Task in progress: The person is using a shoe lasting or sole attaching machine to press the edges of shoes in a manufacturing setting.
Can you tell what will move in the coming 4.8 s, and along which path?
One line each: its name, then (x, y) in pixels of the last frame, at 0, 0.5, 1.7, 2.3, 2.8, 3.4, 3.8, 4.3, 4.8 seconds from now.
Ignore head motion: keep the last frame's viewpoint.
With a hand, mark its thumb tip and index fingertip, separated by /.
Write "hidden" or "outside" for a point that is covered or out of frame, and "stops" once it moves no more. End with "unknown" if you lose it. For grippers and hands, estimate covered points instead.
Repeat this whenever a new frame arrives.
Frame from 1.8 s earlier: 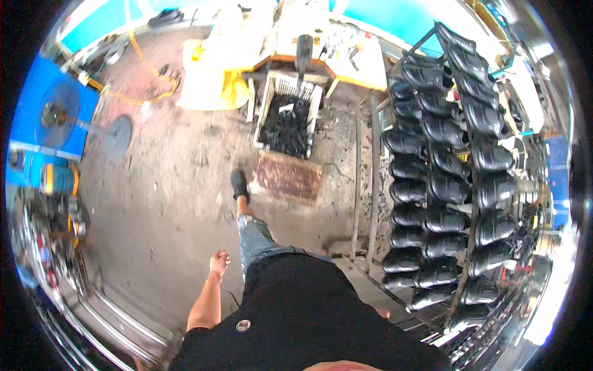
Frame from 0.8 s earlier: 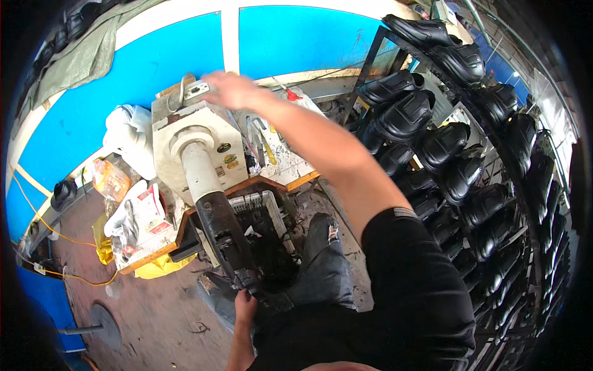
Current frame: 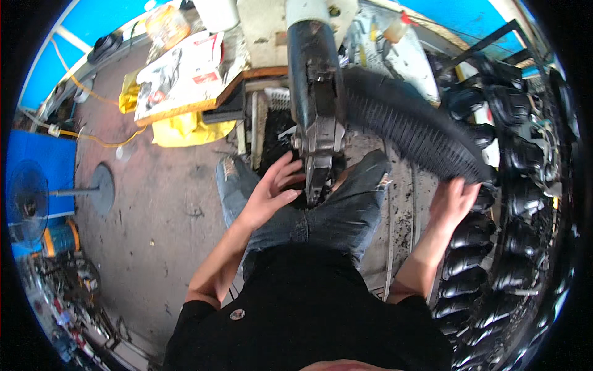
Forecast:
black leather shoe: (412, 125) (350, 185) (313, 187) (350, 179) (355, 186) (289, 182) (279, 184) (296, 201) (328, 192)
left hand: (295, 193)/(292, 160) (319, 221)/(293, 160) (304, 218)/(280, 182) (319, 221)/(282, 164) (314, 227)/(280, 161) (240, 221)/(215, 174) (272, 223)/(225, 172) (302, 218)/(294, 182) (316, 222)/(312, 181)
right hand: (460, 179)/(471, 158) (407, 207)/(403, 178) (346, 192)/(351, 185) (412, 180)/(406, 162) (414, 191)/(412, 165) (347, 205)/(353, 157) (315, 208)/(319, 165) (312, 219)/(313, 159) (346, 211)/(354, 161)

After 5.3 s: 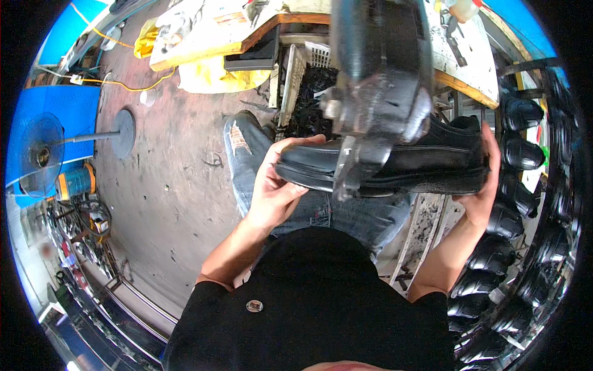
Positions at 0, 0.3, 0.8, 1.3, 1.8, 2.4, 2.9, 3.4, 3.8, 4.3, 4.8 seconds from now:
black leather shoe: (394, 162) (355, 165) (281, 156) (333, 171) (334, 165) (314, 165) (331, 174) (345, 169) (346, 169) (351, 167) (370, 168)
left hand: (307, 189)/(300, 139) (268, 182)/(272, 146) (201, 188)/(161, 156) (331, 204)/(331, 125) (285, 185)/(269, 120) (289, 189)/(278, 124) (327, 207)/(309, 134) (330, 213)/(310, 141) (341, 217)/(326, 149) (335, 211)/(320, 149) (327, 205)/(303, 145)
right hand: (446, 195)/(484, 129) (427, 207)/(469, 124) (345, 205)/(376, 133) (357, 209)/(373, 139) (355, 214)/(394, 148) (336, 210)/(360, 132) (340, 208)/(382, 135) (375, 200)/(386, 159) (353, 200)/(367, 164) (371, 197)/(385, 162) (420, 208)/(438, 169)

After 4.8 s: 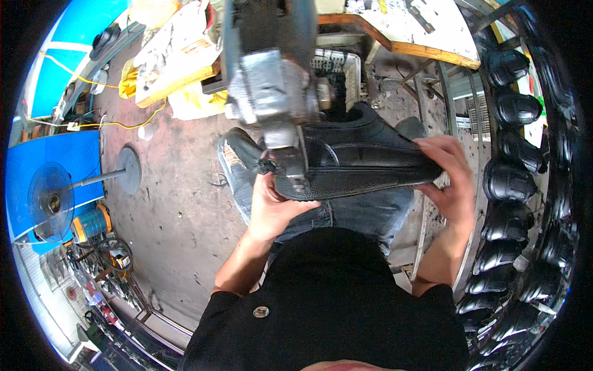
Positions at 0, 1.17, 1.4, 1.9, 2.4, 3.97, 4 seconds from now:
black leather shoe: (352, 158) (335, 174) (331, 171) hidden hidden hidden hidden
black leather shoe: hidden hidden hidden hidden hidden (322, 157) (308, 156)
left hand: (317, 202)/(285, 149) (288, 232)/(263, 190) (280, 232)/(259, 184) (309, 178)/(315, 157) (303, 189)/(308, 168) (260, 202)/(232, 140) (251, 202)/(223, 139)
right hand: (414, 188)/(421, 143) (446, 142)/(382, 96) (443, 142)/(382, 97) unknown

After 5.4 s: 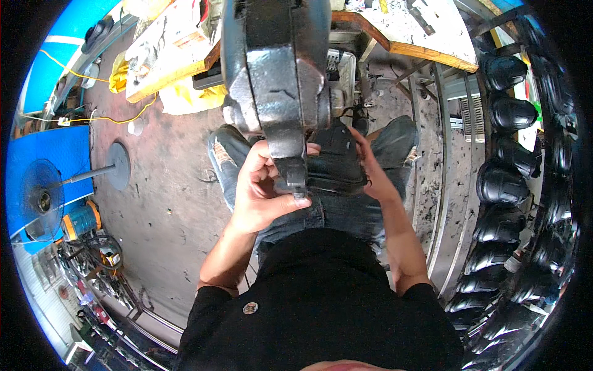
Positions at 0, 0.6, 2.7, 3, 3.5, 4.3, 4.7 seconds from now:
black leather shoe: (329, 162) (360, 145) (351, 161) (437, 208) (425, 217) hidden hidden
left hand: (312, 207)/(294, 150) (276, 189)/(262, 142) (292, 217)/(273, 159) (309, 214)/(282, 182) (328, 218)/(313, 185) (321, 188)/(342, 164) (314, 196)/(329, 172)
right hand: (343, 191)/(349, 129) (420, 184)/(441, 100) (486, 170)/(467, 102) unknown

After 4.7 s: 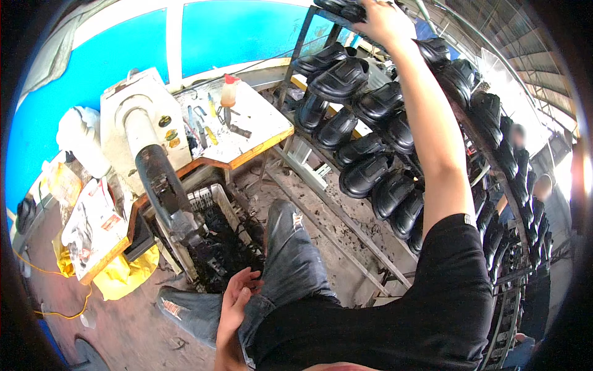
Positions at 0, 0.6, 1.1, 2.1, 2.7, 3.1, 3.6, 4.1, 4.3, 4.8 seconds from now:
black leather shoe: (432, 51) (326, 143) (257, 246) (199, 273) (209, 269) (226, 265) (239, 247) (224, 235) (210, 251) (179, 280)
left hand: (247, 290)/(247, 271) (259, 278)/(243, 250) (257, 289)/(202, 257) (197, 313)/(147, 302) (233, 286)/(210, 263) (240, 289)/(213, 264) (237, 288)/(206, 266) (216, 292)/(200, 269) (203, 304)/(193, 285) (178, 322)/(152, 308)
right hand: (366, 25)/(374, 2) (362, 178)/(394, 132) (310, 226)/(299, 206) (252, 264)/(239, 228) (241, 278)/(217, 253) (264, 282)/(240, 237) (286, 254)/(265, 213) (308, 224)/(281, 158) (293, 242)/(265, 172) (265, 272)/(246, 218)

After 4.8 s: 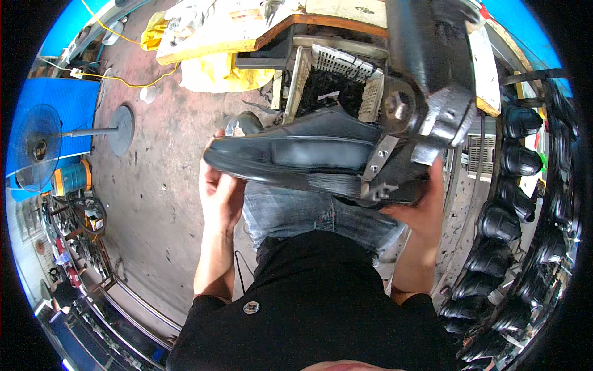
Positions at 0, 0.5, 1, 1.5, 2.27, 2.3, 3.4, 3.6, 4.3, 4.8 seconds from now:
black leather shoe: (310, 160) (511, 188) (404, 166) (450, 198) (430, 177) (433, 174) hidden hidden hidden hidden
left hand: (234, 174)/(218, 133) (291, 171)/(281, 138) (242, 174)/(210, 126) (326, 197)/(340, 121) (345, 204)/(331, 142) (347, 205)/(333, 143) (330, 193)/(334, 168) (336, 204)/(343, 178) (356, 216)/(334, 129) (326, 204)/(294, 124)
right hand: (381, 214)/(414, 142) (452, 232)/(492, 169) (380, 223)/(433, 145) (359, 205)/(396, 135) (391, 199)/(401, 166) (398, 200)/(409, 168) unknown

